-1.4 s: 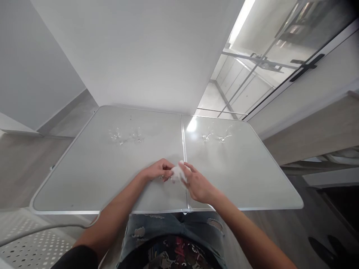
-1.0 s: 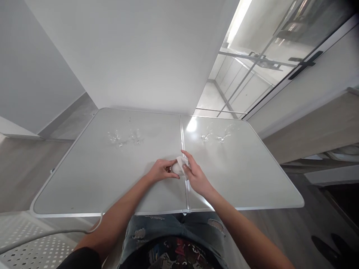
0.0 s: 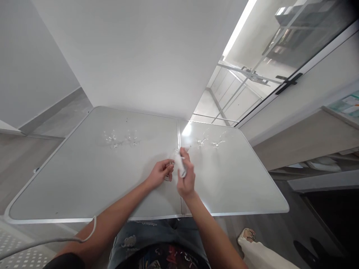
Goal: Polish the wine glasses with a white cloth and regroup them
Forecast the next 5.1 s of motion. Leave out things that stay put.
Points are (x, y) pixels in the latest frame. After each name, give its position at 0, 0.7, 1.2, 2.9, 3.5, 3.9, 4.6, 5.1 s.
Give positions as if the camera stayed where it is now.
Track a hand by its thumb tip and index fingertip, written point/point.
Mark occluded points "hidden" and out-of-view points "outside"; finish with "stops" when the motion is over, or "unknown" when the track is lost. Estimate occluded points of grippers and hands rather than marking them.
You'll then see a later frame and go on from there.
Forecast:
white cloth: (181, 164) (181, 154) (161, 158) (171, 162) (168, 163) (167, 176) (175, 160) (170, 160)
clear wine glass: (173, 161) (175, 163) hidden (174, 157) (162, 157) (164, 159) (164, 155) (158, 156)
left hand: (174, 167)/(177, 166) (173, 172)/(172, 169) (169, 166)/(166, 168) (170, 162)/(172, 158) (167, 158)/(165, 151) (164, 160)/(167, 153) (168, 162)/(160, 149) (168, 158)/(158, 153)
right hand: (178, 168)/(175, 157) (181, 155)/(174, 153) (163, 167)/(155, 158) (171, 164)/(170, 160) (167, 166)/(167, 163) (169, 167)/(166, 170) (183, 159)/(180, 155) (175, 164)/(172, 159)

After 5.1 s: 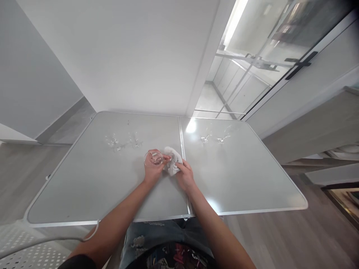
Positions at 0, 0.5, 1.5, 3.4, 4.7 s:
white cloth: (173, 161) (176, 165) (231, 165) hidden (186, 176)
clear wine glass: (158, 158) (156, 155) (247, 152) (240, 140) (240, 140)
clear wine glass: (134, 140) (134, 140) (134, 140) (135, 146) (182, 175)
left hand: (170, 159)/(159, 154) (166, 156)/(155, 151) (171, 159)/(172, 160) (145, 150)/(131, 144) (181, 182)/(183, 172)
right hand: (177, 164)/(175, 159) (180, 168)/(178, 168) (237, 150)/(236, 150) unknown

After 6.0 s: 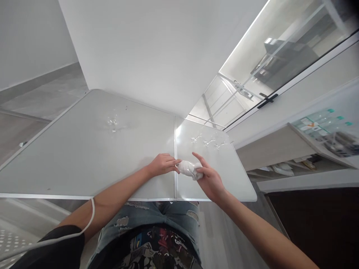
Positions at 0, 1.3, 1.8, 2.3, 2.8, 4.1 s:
white cloth: (190, 170) (186, 171) (187, 172) (191, 169) (217, 151) (172, 147)
clear wine glass: (184, 167) (182, 171) (182, 173) (185, 168) (182, 154) hidden
left hand: (180, 173)/(182, 163) (178, 176)/(177, 172) (179, 174)/(174, 177) (181, 171)/(181, 165) (179, 158)/(180, 159) (173, 156)/(171, 160)
right hand: (197, 170)/(193, 154) (191, 183)/(178, 172) (193, 181)/(182, 170) (197, 169)/(191, 156) (220, 160)/(227, 146) (170, 158)/(166, 149)

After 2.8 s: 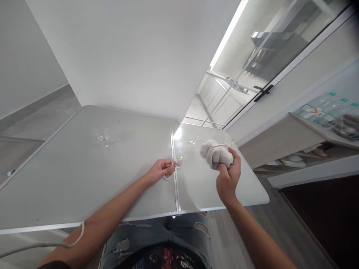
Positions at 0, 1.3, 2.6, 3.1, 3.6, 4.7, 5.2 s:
white cloth: (216, 155) (167, 157) (169, 157) (171, 160) hidden (161, 170) (174, 159)
clear wine glass: (179, 162) hidden (165, 150) (168, 153) (164, 154) (160, 153) (161, 151)
left hand: (175, 167)/(178, 168) (170, 166)/(168, 169) (167, 157)/(167, 165) (169, 164)/(170, 167) (159, 153)/(166, 147) (162, 158)/(163, 150) (167, 156)/(158, 145)
right hand: (220, 164)/(226, 148) (166, 169)/(161, 160) (174, 157)/(171, 157) (172, 161)/(170, 156) unknown

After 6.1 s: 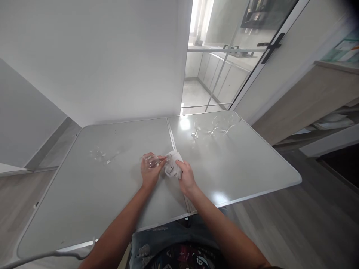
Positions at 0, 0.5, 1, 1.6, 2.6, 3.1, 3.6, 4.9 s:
white cloth: (173, 164) (178, 183) (186, 214) hidden (206, 164) (213, 179) (208, 174) (174, 160)
clear wine glass: (153, 161) (152, 161) (159, 164) (167, 168) (203, 146) stops
clear wine glass: (100, 155) (100, 155) (100, 155) (100, 155) (100, 155) (102, 163) (108, 158) (167, 166)

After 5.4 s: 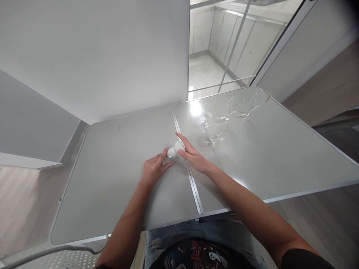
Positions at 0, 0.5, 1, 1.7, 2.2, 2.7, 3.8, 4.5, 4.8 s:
white cloth: (176, 151) (177, 152) (177, 162) (177, 152) (178, 153) (186, 140) (176, 151) (179, 142) (176, 146)
clear wine glass: (171, 154) (173, 155) (171, 166) (173, 155) (174, 157) (170, 152) (167, 148) (177, 150) (170, 149)
left hand: (173, 162)/(168, 150) (176, 162)/(171, 149) (172, 165)/(173, 174) (177, 163)/(173, 152) (175, 163)/(175, 166) (173, 158)/(168, 147) (165, 152)/(164, 154) (172, 159)/(172, 158) (171, 155)/(173, 160)
right hand: (179, 148)/(177, 132) (183, 153)/(174, 137) (183, 160)/(169, 145) (182, 150)/(176, 133) (185, 151)/(175, 136) (194, 135)/(188, 129) (180, 143)/(174, 144) (184, 139)/(180, 141) (179, 148)/(178, 141)

